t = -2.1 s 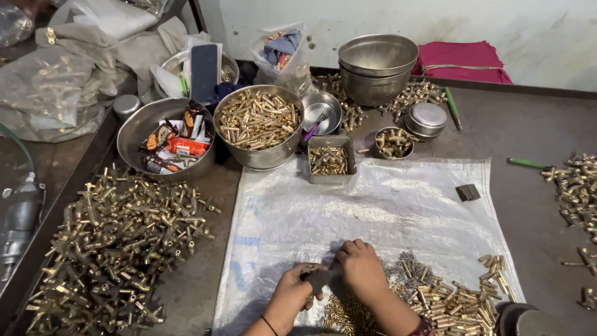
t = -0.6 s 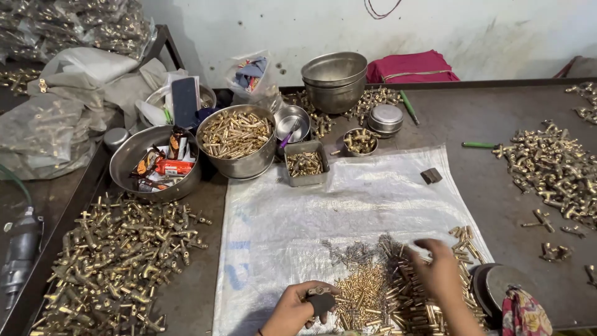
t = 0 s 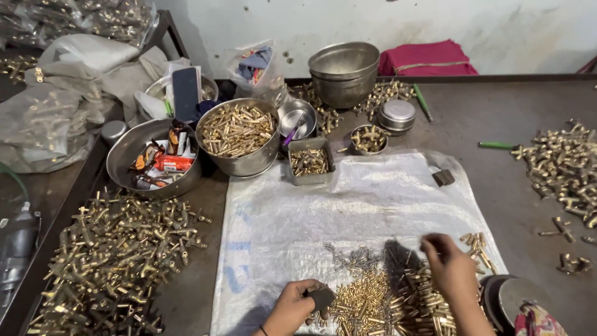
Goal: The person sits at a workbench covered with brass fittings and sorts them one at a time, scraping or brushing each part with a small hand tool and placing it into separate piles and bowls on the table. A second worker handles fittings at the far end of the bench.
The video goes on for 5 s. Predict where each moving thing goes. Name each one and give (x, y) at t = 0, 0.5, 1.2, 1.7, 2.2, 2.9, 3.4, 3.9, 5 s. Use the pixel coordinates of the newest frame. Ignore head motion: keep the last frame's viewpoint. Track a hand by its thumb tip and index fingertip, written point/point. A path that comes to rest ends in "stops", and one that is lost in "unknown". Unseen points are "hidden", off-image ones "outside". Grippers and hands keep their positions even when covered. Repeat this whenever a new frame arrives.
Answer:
brass valve fitting: (314, 290) (321, 294) (324, 300) (323, 312) (302, 303) (304, 293) (304, 301) (183, 245) hidden
left hand: (326, 294)/(331, 295) (328, 307)/(333, 298) (333, 318)/(337, 310) (326, 294)/(332, 304) (310, 277)/(318, 289) (301, 267)/(314, 286) (304, 276)/(314, 282) (200, 252)/(191, 243) (269, 258)/(277, 251)
right hand: (420, 246)/(422, 241) (338, 291)/(331, 283) (336, 298)/(329, 289) (336, 299)/(331, 283) (346, 290)/(339, 280) (320, 288)/(320, 280) (316, 295)/(319, 287) (322, 312)/(322, 304) (345, 270)/(346, 249)

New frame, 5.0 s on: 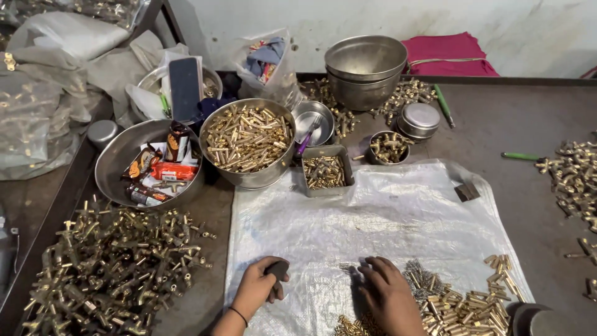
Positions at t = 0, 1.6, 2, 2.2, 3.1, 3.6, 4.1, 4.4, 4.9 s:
small round steel cup: (389, 150) (389, 150) (386, 140) (387, 140) (322, 281) (324, 281) (322, 276) stops
bunch of brass valve fittings: (389, 147) (389, 147) (383, 138) (383, 139) (319, 281) (322, 282) (326, 280) (324, 283) (329, 282)
left hand: (277, 272)/(286, 264) (282, 292)/(275, 266) (272, 272)/(272, 260) (267, 266)/(267, 255) (275, 298)/(280, 259) (309, 317)/(304, 265) (309, 309)/(310, 264) (312, 313)/(311, 266) (318, 310)/(315, 270)
right hand: (361, 290)/(362, 267) (400, 256)/(417, 226) (381, 164)/(386, 118) (384, 162)/(388, 122) (327, 307)/(313, 250) (339, 302)/(324, 255) (343, 301)/(318, 258) (333, 292)/(318, 253) (336, 288)/(328, 268)

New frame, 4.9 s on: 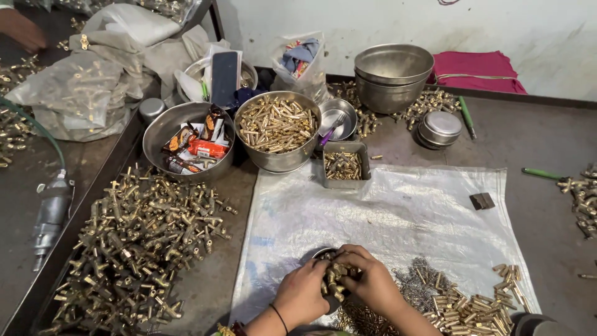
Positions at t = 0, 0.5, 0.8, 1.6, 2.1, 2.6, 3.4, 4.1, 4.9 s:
bunch of brass valve fittings: (339, 275) (373, 243) (370, 225) stops
left hand: (325, 299)/(326, 262) (358, 261)/(370, 222) (320, 253)/(328, 235) (312, 275)/(319, 255) (322, 256)/(325, 245) (328, 250)/(327, 216) (290, 251)/(285, 226) (278, 247)/(274, 214) (277, 248)/(274, 216)
right hand: (345, 283)/(338, 262) (388, 250)/(383, 232) (352, 277)/(349, 258) (349, 274)/(350, 255) (346, 271)/(345, 258) (358, 263)/(360, 247) (350, 261)/(345, 249) (340, 288)/(329, 273) (354, 289)/(349, 277)

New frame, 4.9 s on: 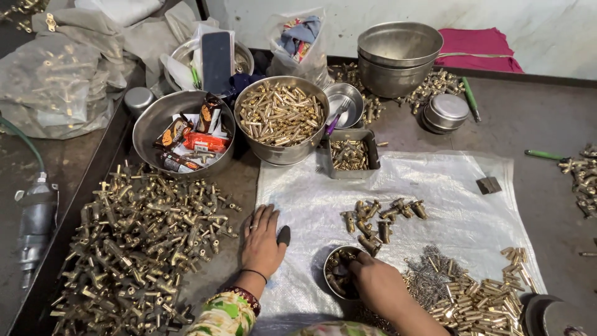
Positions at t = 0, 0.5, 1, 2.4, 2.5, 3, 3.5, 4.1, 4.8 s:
right hand: (363, 281)/(357, 269) (362, 261)/(361, 247) (365, 256)/(370, 247) (355, 281)/(337, 263) (358, 283)/(338, 265) (385, 250)/(380, 234) (346, 272)/(346, 264) (356, 265)/(354, 253) (362, 278)/(356, 271)

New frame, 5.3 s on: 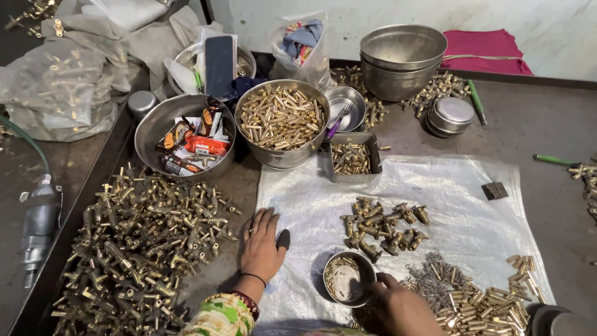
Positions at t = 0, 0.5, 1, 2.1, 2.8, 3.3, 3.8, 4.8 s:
small round steel cup: (350, 279) (407, 207) (415, 169) stops
bunch of brass valve fittings: (383, 227) (383, 227) (381, 224) (355, 236) stops
brass valve fitting: hidden hidden hidden (324, 262) (282, 312) (294, 309) (295, 313) outside
left hand: (282, 247)/(277, 214) (280, 246)/(276, 214) (280, 246)/(275, 215) (318, 278)/(322, 260) (297, 318)/(296, 307) (303, 319)/(303, 305) (303, 323)/(304, 314) outside
right hand: (375, 306)/(369, 283) (416, 233)/(427, 215) (420, 197)/(418, 192) (401, 317)/(398, 305) (306, 271)/(301, 256) (362, 310)/(357, 297) (385, 309)/(381, 295) outside

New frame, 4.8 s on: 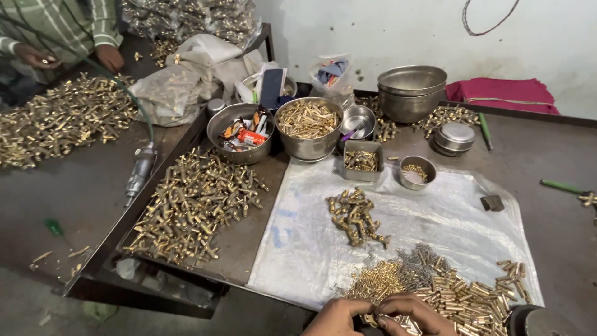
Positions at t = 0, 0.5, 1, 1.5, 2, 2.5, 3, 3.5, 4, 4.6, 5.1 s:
brass valve fitting: (369, 317) (342, 292) (306, 253) (316, 262) (350, 276) (334, 267) (327, 266) (320, 280) (327, 244) (336, 252) (330, 267)
left hand: outside/(374, 315) (348, 302)/(353, 290) (302, 266)/(315, 256) (323, 273)/(322, 272) (346, 288)/(356, 278) (339, 279)/(347, 274) (329, 287)/(334, 283) (331, 275)/(334, 285) (334, 227)/(337, 250) (336, 242)/(338, 263) (341, 249)/(344, 272)
right hand: (385, 321)/(382, 311) (439, 287)/(448, 270) (455, 303)/(465, 290) (450, 309)/(456, 303) (371, 293)/(366, 278) (374, 257)/(373, 248) (334, 262)/(336, 256) (336, 271)/(342, 253) (358, 286)/(359, 277) (344, 258)/(345, 250) (338, 270)/(344, 265)

